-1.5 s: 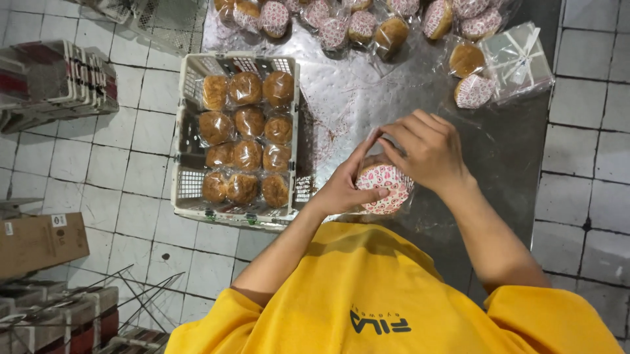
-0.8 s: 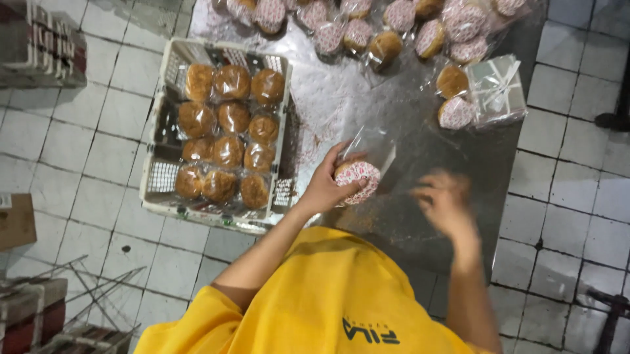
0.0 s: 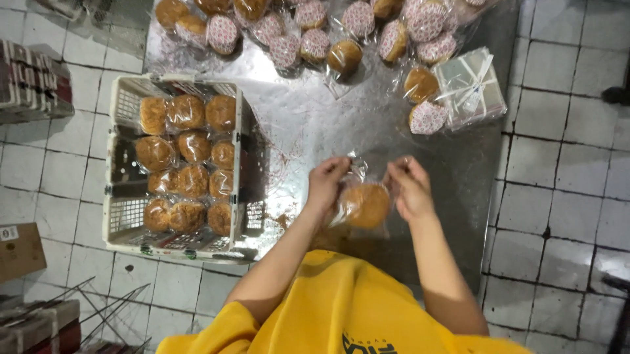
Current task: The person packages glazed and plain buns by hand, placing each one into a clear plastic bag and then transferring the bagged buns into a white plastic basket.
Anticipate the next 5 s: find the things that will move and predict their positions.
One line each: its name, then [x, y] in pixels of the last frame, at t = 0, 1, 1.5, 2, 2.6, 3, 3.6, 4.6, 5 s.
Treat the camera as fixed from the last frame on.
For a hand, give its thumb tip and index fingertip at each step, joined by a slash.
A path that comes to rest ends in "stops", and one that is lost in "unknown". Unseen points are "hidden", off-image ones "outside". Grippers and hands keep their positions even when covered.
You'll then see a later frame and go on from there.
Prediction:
bagged brown bun in patterned paper cup: [365, 205] [308, 139] stops
bagged golden bun in patterned paper cup: [427, 118] [422, 119] [347, 176] [261, 214] [237, 229] [226, 210] [270, 224] [250, 260] [243, 277]
left hand: [351, 159]/[351, 159] [329, 166]/[325, 137] [350, 203]/[343, 152] [219, 203]/[244, 185] [201, 209]/[196, 183] [182, 218]/[174, 190] [237, 229]/[253, 194] [197, 277]/[228, 240] [174, 284]/[216, 245]
right hand: [389, 167]/[395, 167] [406, 125]/[435, 105] [377, 177]/[366, 180] [287, 201]/[286, 189] [248, 205]/[251, 207] [235, 218]/[243, 216] [299, 199]/[302, 207] [283, 235]/[291, 238] [272, 263]/[288, 257]

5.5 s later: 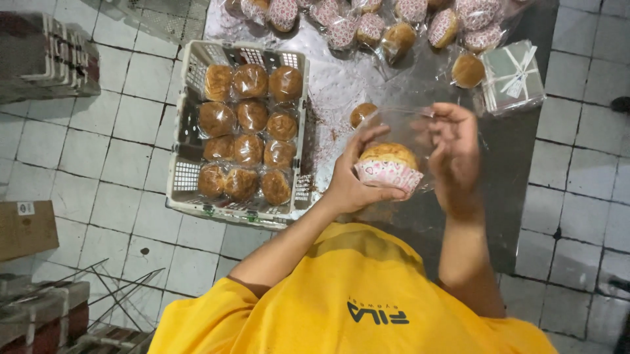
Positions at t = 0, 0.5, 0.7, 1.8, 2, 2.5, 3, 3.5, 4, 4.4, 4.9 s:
bagged brown bun in patterned paper cup: [363, 116] [363, 116] [363, 116] [363, 116] [363, 116] [363, 116] [363, 116] [363, 116] [355, 117] [321, 131] [272, 124]
bagged golden bun in patterned paper cup: [389, 168] [372, 185] [379, 190] [427, 185] [424, 179] [451, 170] [410, 171] [370, 164] [233, 109] [228, 110] [240, 116]
left hand: [398, 199]/[376, 120] [377, 189]/[369, 136] [382, 191]/[369, 137] [426, 190]/[408, 140] [422, 179]/[400, 142] [444, 151]/[431, 135] [389, 159]/[388, 157] [364, 161]/[349, 155] [256, 143]/[254, 113] [295, 149]/[282, 125] [247, 131]/[245, 109]
right hand: [427, 152]/[432, 114] [404, 151]/[405, 140] [379, 145]/[380, 135] [581, 140]/[579, 139] [466, 162]/[475, 148] [436, 177]/[435, 145] [422, 160]/[429, 160] [386, 180]/[385, 172] [344, 130]/[354, 102] [303, 126]/[325, 108] [263, 144]/[269, 109]

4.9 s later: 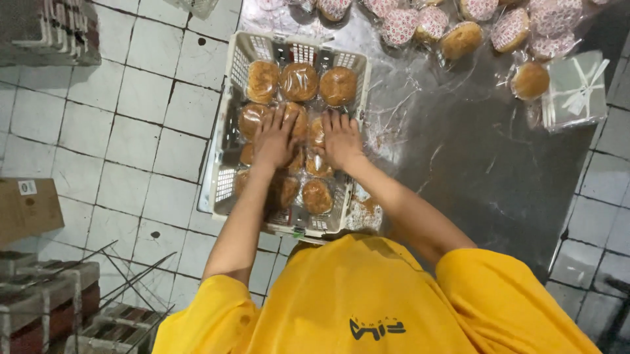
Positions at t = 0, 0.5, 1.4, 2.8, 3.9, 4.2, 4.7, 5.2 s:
bagged bun in pink patterned cup: [398, 28] [400, 22] [320, 166] [257, 173] stops
bagged bun in pink patterned cup: [431, 24] [431, 24] hidden [413, 147] [495, 245] [516, 243] [519, 227] [480, 198]
left hand: [300, 138]/[298, 114] [343, 167]/[347, 146] [334, 179]/[313, 148] [434, 149]/[410, 119] [528, 269]/[518, 197] [541, 262]/[533, 199] [546, 234]/[537, 202] [519, 217]/[493, 183]
right hand: [314, 153]/[324, 115] [383, 31]/outside [451, 163]/[456, 151] [423, 152]/[434, 113] outside [558, 209]/[562, 207] outside [482, 239]/[493, 193]

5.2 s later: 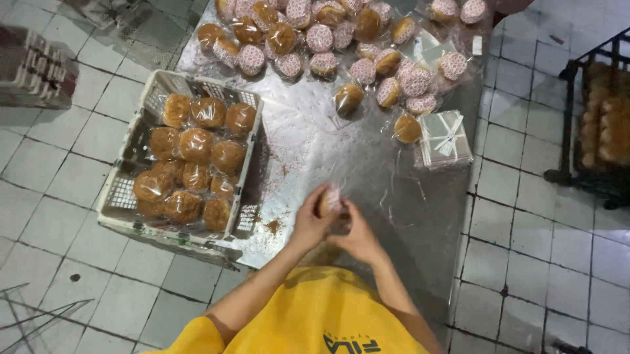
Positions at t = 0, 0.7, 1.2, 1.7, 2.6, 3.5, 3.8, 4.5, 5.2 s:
bagged bun in pink patterned cup: [152, 186] [152, 186] [152, 186] [152, 186] [150, 172] [154, 175] stops
bagged bun in pink patterned cup: [330, 203] [329, 234] [326, 210] [307, 205] [197, 175] [188, 174] stops
bagged golden bun in patterned paper cup: [348, 97] [348, 97] [348, 97] [348, 97] [348, 97] [348, 94] [329, 133] [276, 183] [261, 213]
left hand: [341, 208]/[328, 183] [314, 192]/[316, 192] [300, 199]/[300, 202] [291, 207]/[292, 207] [160, 191]/[154, 163] [195, 191]/[208, 153] [285, 181]/[276, 135] [274, 198]/[268, 167] [237, 190]/[256, 187]
right hand: [328, 237]/[344, 201] [354, 209]/[359, 212] [342, 205]/[348, 206] [321, 208]/[319, 197] [179, 184]/[181, 160] [335, 105]/[342, 82] [329, 118]/[334, 120] [270, 205]/[303, 175] [276, 190]/[279, 191]

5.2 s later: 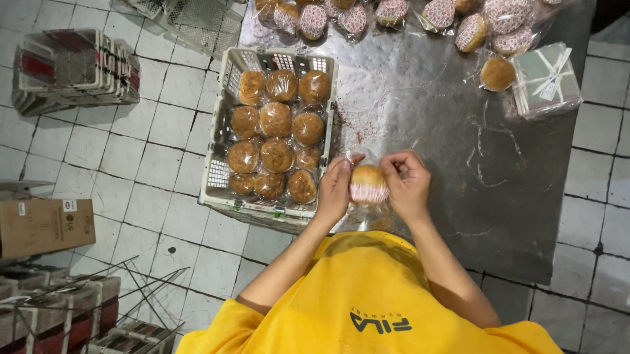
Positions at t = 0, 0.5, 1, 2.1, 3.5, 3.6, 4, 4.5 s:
bagged golden bun in patterned paper cup: [368, 184] [398, 197] [406, 177] [447, 191] [375, 186] [371, 181] [417, 169] [427, 196]
left hand: [347, 163]/[363, 158] [390, 232]/[384, 145] [415, 198]/[393, 155] [455, 198]/[441, 137] [376, 175]/[379, 147] [377, 175]/[372, 146] [427, 182]/[402, 130] [408, 151]/[410, 150]
right hand: [383, 159]/[385, 160] [444, 154]/[441, 160] [407, 196]/[421, 167] [448, 145]/[450, 140] [477, 191]/[472, 178] [454, 205]/[451, 194] [418, 175]/[420, 154] [458, 157]/[465, 157]

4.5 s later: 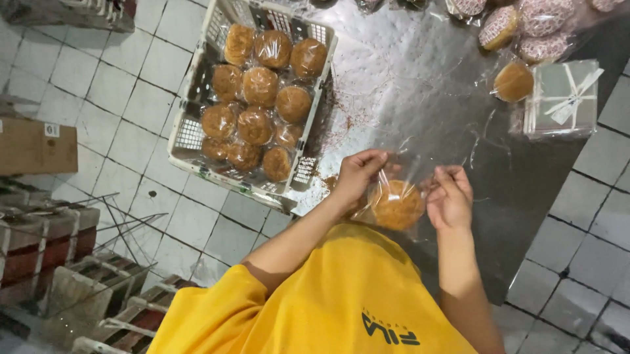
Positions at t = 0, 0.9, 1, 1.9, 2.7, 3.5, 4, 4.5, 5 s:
bagged golden bun in patterned paper cup: [397, 204] [320, 144] [287, 137] [248, 150] [274, 141] stops
bagged bun in pink patterned cup: outside outside outside outside outside outside [400, 19] [352, 156] [360, 154]
left hand: [385, 154]/[388, 154] [283, 157]/[283, 127] [259, 147]/[261, 126] [182, 153]/[184, 134] [292, 206]/[286, 213] [308, 151]/[315, 143] [349, 117]/[351, 106] [349, 158]/[350, 136] [362, 171]/[368, 140]
right hand: [437, 171]/[445, 173] [292, 168]/[311, 123] [264, 160]/[268, 116] [194, 177]/[181, 156] [312, 189]/[313, 190] [382, 40]/[392, 23] [389, 23]/[405, 3] [355, 165]/[390, 141] [396, 181]/[404, 172]

